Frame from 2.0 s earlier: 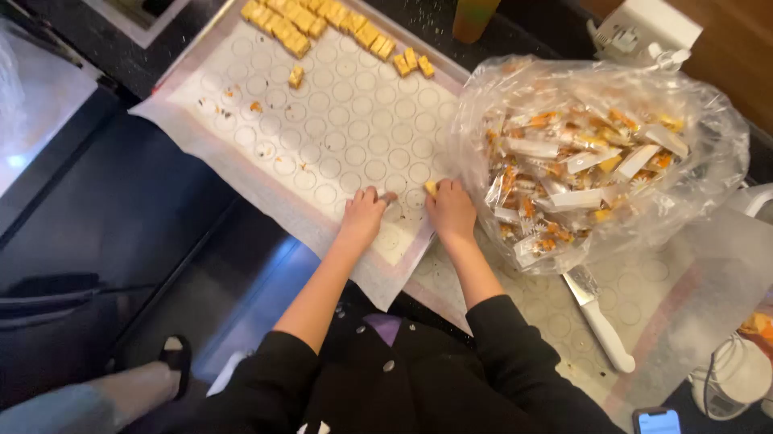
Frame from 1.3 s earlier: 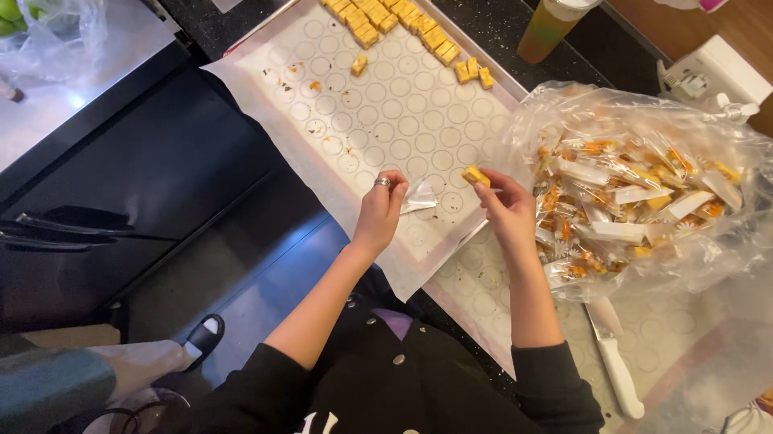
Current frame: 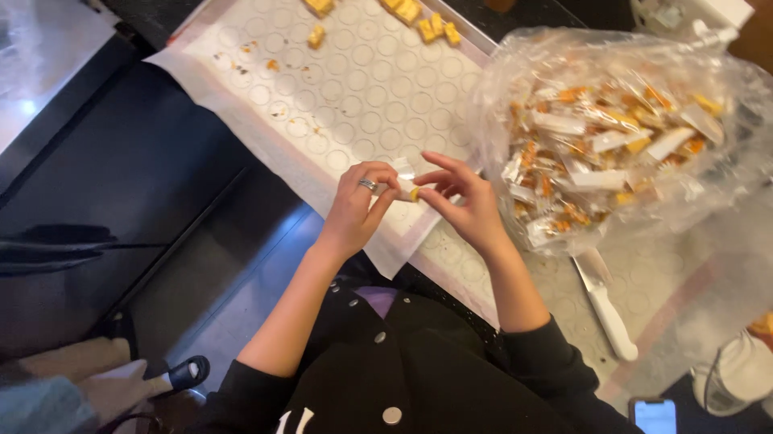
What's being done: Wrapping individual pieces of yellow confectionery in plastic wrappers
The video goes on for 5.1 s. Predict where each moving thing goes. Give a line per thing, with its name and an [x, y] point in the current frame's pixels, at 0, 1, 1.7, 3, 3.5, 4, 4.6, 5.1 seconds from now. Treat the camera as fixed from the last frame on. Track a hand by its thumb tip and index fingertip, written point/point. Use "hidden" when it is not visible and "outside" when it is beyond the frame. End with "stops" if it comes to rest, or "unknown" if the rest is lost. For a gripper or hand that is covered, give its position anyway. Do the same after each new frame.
yellow candy piece: [452, 34] [452, 34] [447, 30] [427, 148] [447, 176] [432, 185] hidden hidden
small clear plastic wrapper: [402, 187] [620, 147] hidden hidden hidden hidden hidden hidden
small clear plastic wrapper: hidden hidden [401, 166] [390, 170] [427, 171] [429, 185] hidden hidden
left hand: [397, 190]/[396, 188] [418, 171]/[413, 167] [394, 182]/[394, 182] [380, 152]/[377, 151] [422, 171]/[420, 169] [428, 182]/[424, 179] [424, 240]/[425, 225] [396, 180]/[394, 168]
right hand: [418, 193]/[424, 153] [607, 160]/[644, 137] [446, 44]/[459, 37] [427, 156]/[432, 138] [443, 186]/[455, 173] [426, 192]/[429, 174] [406, 231]/[407, 198] [600, 134]/[641, 83]

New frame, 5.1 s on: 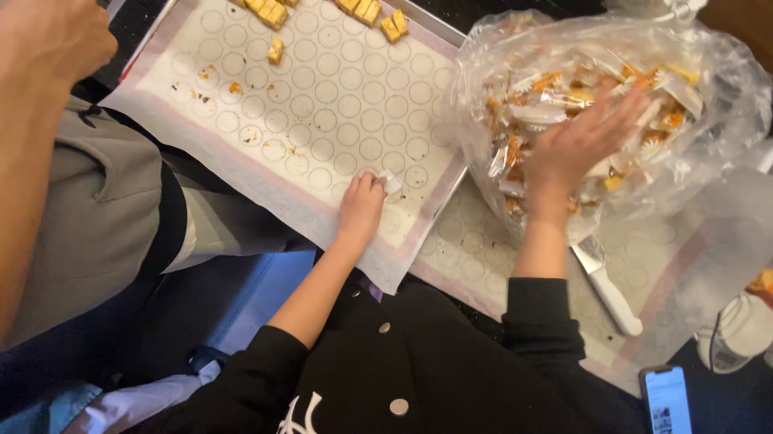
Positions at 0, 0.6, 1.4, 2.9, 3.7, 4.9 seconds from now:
yellow candy piece: [400, 22] [406, 80] [415, 166] [402, 189] hidden [438, 261]
small clear plastic wrapper: [389, 183] [387, 186] [381, 187] [390, 191] hidden [441, 262]
left hand: [384, 193]/[380, 181] [385, 194]/[387, 190] [366, 173]/[367, 173] [391, 183]/[387, 183] [433, 224]/[434, 219] [431, 277]/[455, 241]
right hand: [583, 128]/[619, 74] [404, 36]/[395, 22] [417, 171]/[430, 149] [404, 197]/[404, 191] [410, 219]/[408, 176] [445, 273]/[449, 215]

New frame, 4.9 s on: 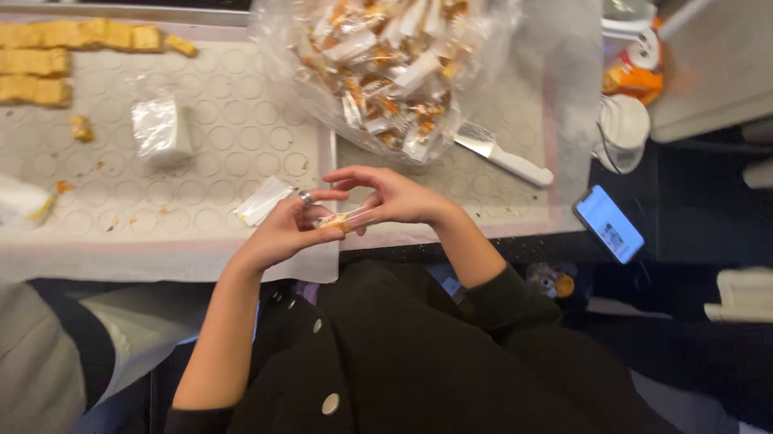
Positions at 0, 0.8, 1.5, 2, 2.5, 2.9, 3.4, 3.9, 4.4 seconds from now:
yellow candy piece: [180, 46] [180, 46] [174, 40] [215, 86] [262, 150] [302, 162] [304, 160] [264, 159] [257, 161]
small clear plastic wrapper: [262, 200] [272, 187] [263, 188] [275, 186] [278, 184] [275, 185] [259, 186] [246, 181] [235, 188]
left hand: [343, 239]/[347, 196] [275, 204]/[269, 203] [266, 196]/[264, 198] [277, 202]/[274, 197] [275, 190]/[272, 185] [269, 191]/[271, 183] [249, 183]/[250, 184] [242, 180]/[242, 184] [226, 195]/[229, 196]
right hand: [350, 228]/[324, 176] [306, 48]/[299, 18] [190, 59]/[182, 31] [222, 102]/[223, 91] [271, 156]/[266, 142] [306, 171]/[309, 153] [308, 171]/[310, 150] [277, 158]/[273, 145] [262, 168]/[262, 145]

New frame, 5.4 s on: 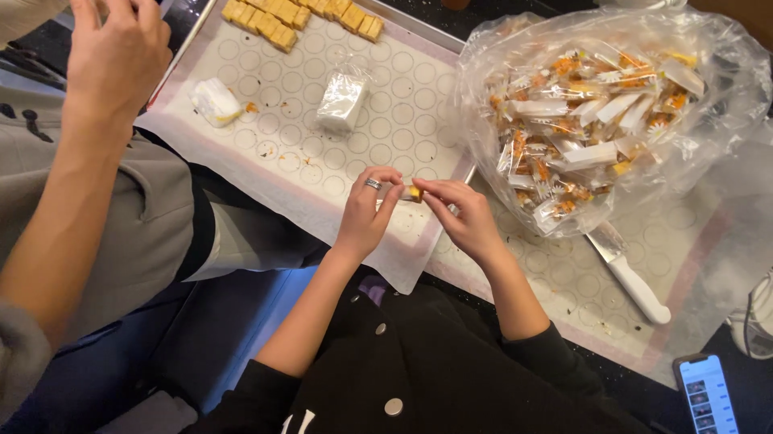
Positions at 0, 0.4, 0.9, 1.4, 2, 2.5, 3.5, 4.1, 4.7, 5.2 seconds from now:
yellow candy piece: hidden hidden hidden hidden hidden hidden [409, 131] [388, 130] [396, 180] [397, 192]
small clear plastic wrapper: [402, 193] [444, 218] [518, 181] [516, 183] hidden hidden hidden hidden hidden hidden
small clear plastic wrapper: hidden [382, 189] [397, 186] [390, 190] [393, 195] [396, 180] [385, 192] [383, 193] [379, 195] [391, 190]
left hand: [400, 185]/[397, 188] [445, 216]/[444, 211] [389, 197]/[396, 187] [381, 197]/[383, 192] [388, 204]/[394, 197] [397, 195]/[393, 189] [360, 205]/[358, 203] [369, 201]/[365, 201] [374, 191]/[372, 193] [391, 194]/[388, 194]
right hand: [422, 196]/[414, 183] [431, 218]/[435, 171] [512, 189]/[514, 171] [516, 192]/[518, 166] [386, 64]/[389, 37] [331, 20]/outside [407, 136]/[419, 117] [393, 140]/[399, 126] [399, 189]/[404, 167] [404, 198]/[400, 187]

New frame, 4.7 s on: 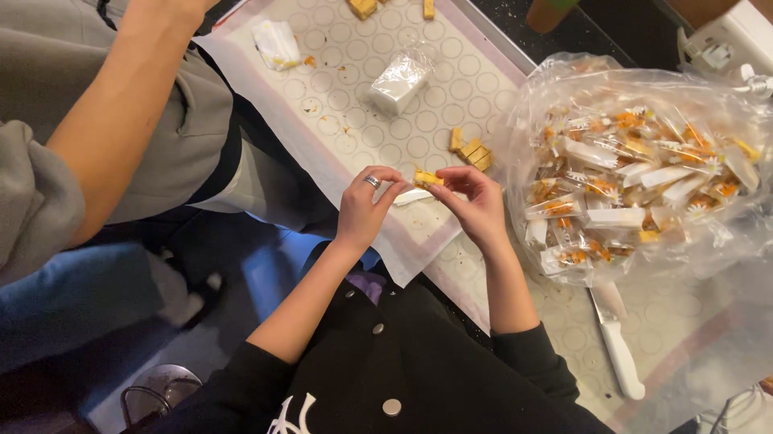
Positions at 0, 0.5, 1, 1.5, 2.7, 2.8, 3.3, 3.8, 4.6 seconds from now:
yellow candy piece: [455, 139] [455, 139] [455, 139] [455, 139] [472, 173] [477, 181] [465, 167] [445, 172] hidden
small clear plastic wrapper: hidden hidden [411, 186] [423, 188] [429, 194] [429, 191] [433, 185] [423, 174] [470, 212]
left hand: [403, 183]/[400, 184] [419, 191]/[416, 190] [450, 220]/[445, 219] [416, 186]/[407, 187] [422, 184]/[424, 180] [418, 175]/[419, 176] [424, 170]/[424, 172] [414, 166]/[413, 168] [468, 213]/[465, 211]
right hand: [427, 189]/[439, 169] [430, 199]/[431, 187] [425, 221]/[433, 176] [599, 162]/[626, 139] [464, 183]/[480, 168] [469, 191]/[483, 174] [479, 170]/[490, 147] [443, 183]/[460, 156] [459, 212]/[481, 168]

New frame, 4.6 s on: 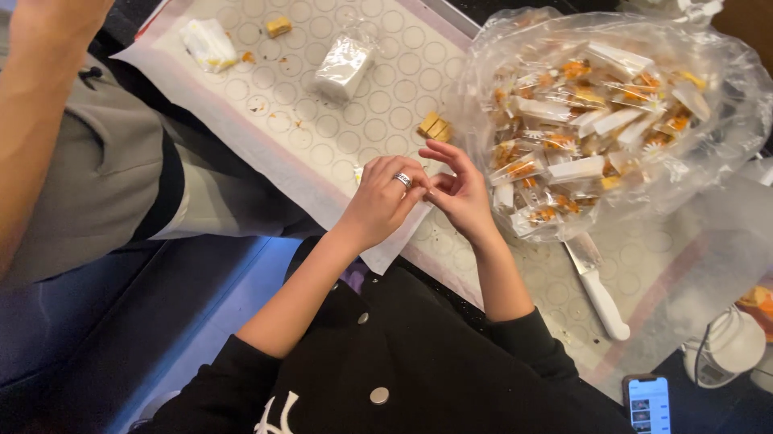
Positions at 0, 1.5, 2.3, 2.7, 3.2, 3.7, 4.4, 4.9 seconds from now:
yellow candy piece: [428, 122] [408, 125] [408, 101] [413, 93] [401, 149] [397, 154] [515, 109] [601, 78]
small clear plastic wrapper: hidden [385, 175] [394, 168] [392, 167] [380, 162] [382, 160] [420, 179] [601, 78]
left hand: [426, 188]/[423, 187] [363, 167]/[367, 165] [394, 160]/[398, 155] [379, 158]/[386, 156] [359, 150]/[364, 152] [367, 152]/[368, 152] [420, 180]/[422, 179] [384, 180]/[379, 169]
right hand: [419, 189]/[433, 141] [412, 136]/[422, 127] [405, 112]/[414, 106] [408, 106]/[415, 97] [405, 151]/[403, 133] [401, 167]/[400, 141] [409, 182]/[409, 142] [540, 100]/[567, 78]

